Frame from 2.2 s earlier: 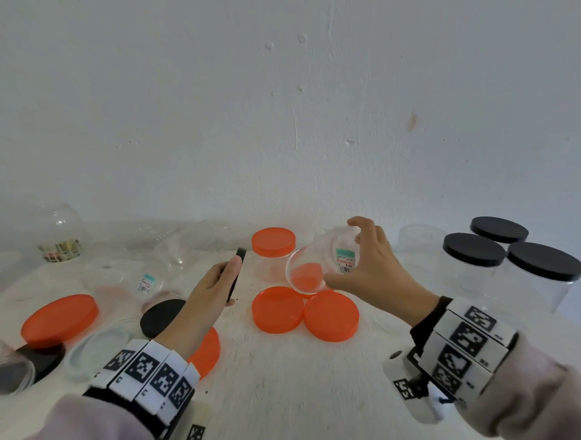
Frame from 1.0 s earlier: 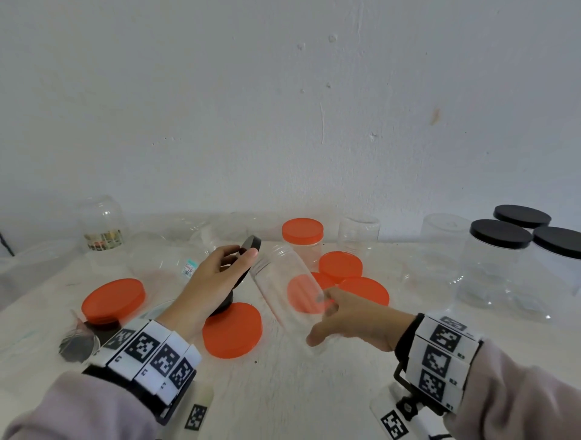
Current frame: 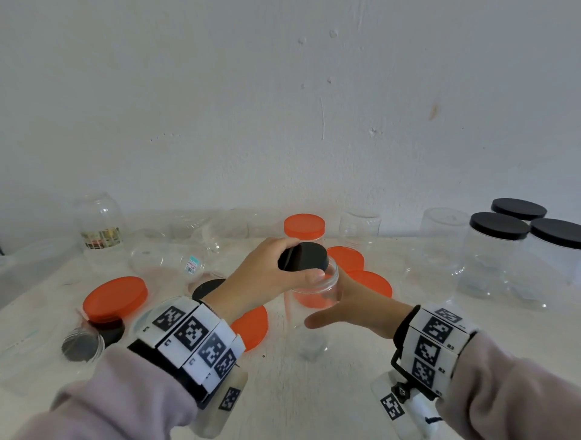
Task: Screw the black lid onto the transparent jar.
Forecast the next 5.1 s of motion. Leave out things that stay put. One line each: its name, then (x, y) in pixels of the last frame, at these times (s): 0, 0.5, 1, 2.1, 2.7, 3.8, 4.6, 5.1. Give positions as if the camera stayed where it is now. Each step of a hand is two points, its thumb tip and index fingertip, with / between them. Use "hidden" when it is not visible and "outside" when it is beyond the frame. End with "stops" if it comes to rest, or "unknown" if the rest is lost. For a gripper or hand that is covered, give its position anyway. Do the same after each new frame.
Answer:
black lid: (303, 259) (319, 266) (312, 269) stops
left hand: (327, 273)/(319, 253) (339, 284)/(331, 246) (314, 318)/(301, 264) (320, 317)/(303, 266) (321, 317)/(303, 265) (321, 318)/(305, 275) (323, 316)/(302, 268) (322, 317)/(302, 268)
right hand: (303, 326)/(305, 257) (307, 327)/(309, 260) (319, 288)/(315, 229) (305, 299)/(277, 260) (297, 298)/(284, 255) (282, 290)/(306, 259) (310, 305)/(280, 257) (295, 301)/(288, 258)

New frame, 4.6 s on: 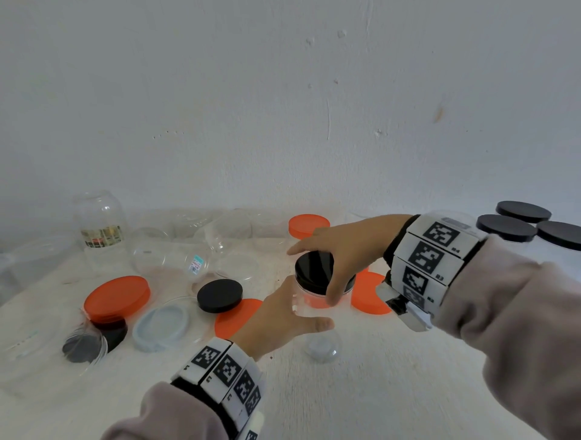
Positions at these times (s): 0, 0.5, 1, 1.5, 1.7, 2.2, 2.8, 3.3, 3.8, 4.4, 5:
right hand: (323, 306)/(290, 257) (308, 302)/(297, 258) (306, 300)/(299, 258) (294, 289)/(306, 259) (321, 301)/(290, 264) (316, 302)/(290, 262) (312, 297)/(291, 257) (314, 298)/(292, 258) (317, 299)/(294, 256) (317, 298)/(296, 255) (312, 295)/(294, 253)

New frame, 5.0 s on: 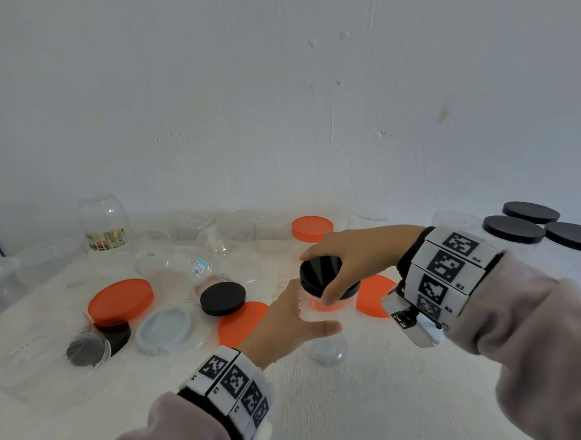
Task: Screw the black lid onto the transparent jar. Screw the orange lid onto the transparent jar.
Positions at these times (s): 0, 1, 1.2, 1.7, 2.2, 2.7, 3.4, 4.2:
tall transparent jar: (328, 321) (325, 323) (325, 323) (333, 323) (411, 250) (415, 221) (413, 230) (417, 223)
black lid: (330, 278) (327, 276) (327, 276) (348, 277) (453, 213) (420, 196) (418, 203) (422, 197)
left hand: (343, 321)/(317, 275) (342, 321)/(318, 278) (341, 321)/(316, 274) (358, 330)/(336, 272) (346, 325)/(328, 282) (344, 306)/(324, 269) (343, 304)/(321, 269) (342, 293)/(312, 258)
right hand: (315, 299)/(297, 256) (308, 288)/(303, 254) (307, 290)/(304, 253) (327, 298)/(322, 252) (436, 238)/(420, 191) (406, 213)/(415, 184) (402, 209)/(418, 192) (352, 223)/(365, 216)

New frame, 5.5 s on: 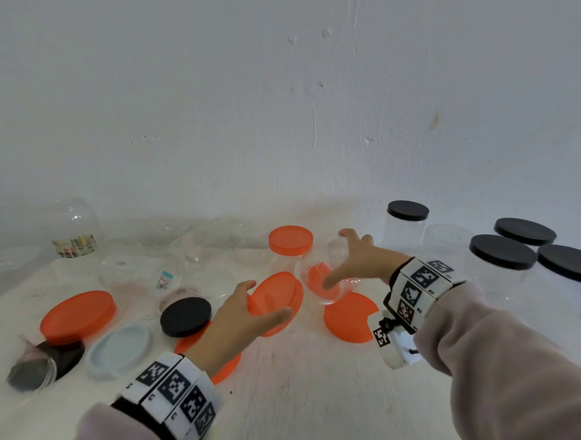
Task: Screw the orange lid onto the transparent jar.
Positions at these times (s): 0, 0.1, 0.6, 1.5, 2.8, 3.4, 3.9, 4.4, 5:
short transparent jar: (329, 270) (328, 283) (302, 325) (289, 326) (294, 370) (286, 371) stops
orange lid: (273, 303) (270, 300) (249, 306) (252, 305) (296, 333) (288, 339) stops
left hand: (292, 309)/(257, 276) (286, 305)/(251, 273) (257, 303)/(234, 281) (258, 305)/(238, 276) (314, 365)/(283, 286) (289, 387)/(277, 313) (293, 385)/(278, 313) (291, 385)/(285, 319) (292, 385)/(282, 314)
right hand: (319, 291)/(336, 234) (312, 298)/(334, 244) (292, 336)/(305, 278) (284, 349)/(312, 298) (302, 391)/(315, 317) (291, 376)/(263, 301) (263, 371)/(278, 297) (261, 349)/(281, 298) (260, 345)/(283, 296)

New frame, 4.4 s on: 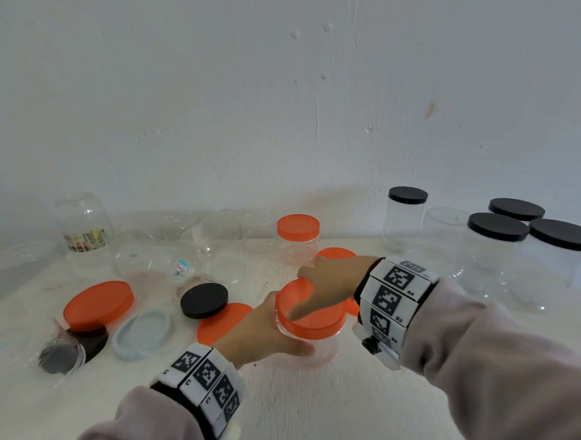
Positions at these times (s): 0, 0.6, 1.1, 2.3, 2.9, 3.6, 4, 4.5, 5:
left hand: (314, 351)/(303, 295) (315, 351)/(299, 291) (315, 351)/(298, 293) (316, 349)/(293, 289) stops
right hand: (286, 319)/(297, 277) (284, 316)/(298, 275) (283, 321)/(293, 277) (297, 332)/(281, 278) (293, 334)/(278, 282) (284, 332)/(293, 281) (297, 334)/(285, 277) stops

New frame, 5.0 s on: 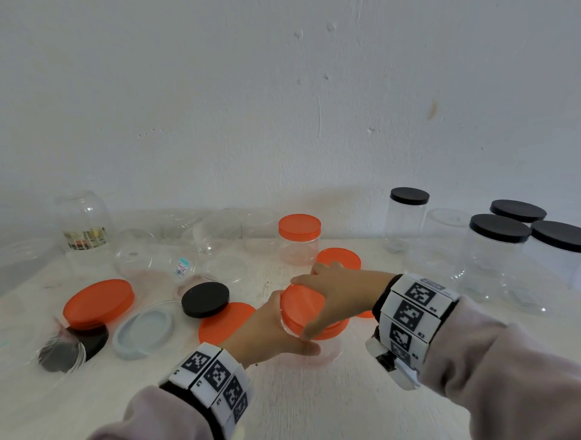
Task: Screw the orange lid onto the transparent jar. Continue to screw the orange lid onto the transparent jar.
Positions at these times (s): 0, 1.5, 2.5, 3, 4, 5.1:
short transparent jar: (312, 341) (332, 317) (362, 231) stops
orange lid: (314, 311) (328, 291) (361, 212) (361, 217) stops
orange lid: (339, 260) (339, 260) (339, 260) (346, 262) (318, 234) (307, 277)
wide transparent jar: hidden (426, 287) (426, 287) (425, 286) (365, 277) (312, 311)
left hand: (320, 349)/(296, 289) (339, 327)/(311, 256) (371, 232)/(340, 198) (366, 262)/(337, 243) (341, 218)/(325, 215) (334, 276)/(304, 248)
right hand: (300, 337)/(289, 279) (394, 262)/(404, 236) (415, 283)/(403, 243) (428, 293)/(402, 245) (377, 291)/(370, 238) (332, 338)/(318, 283)

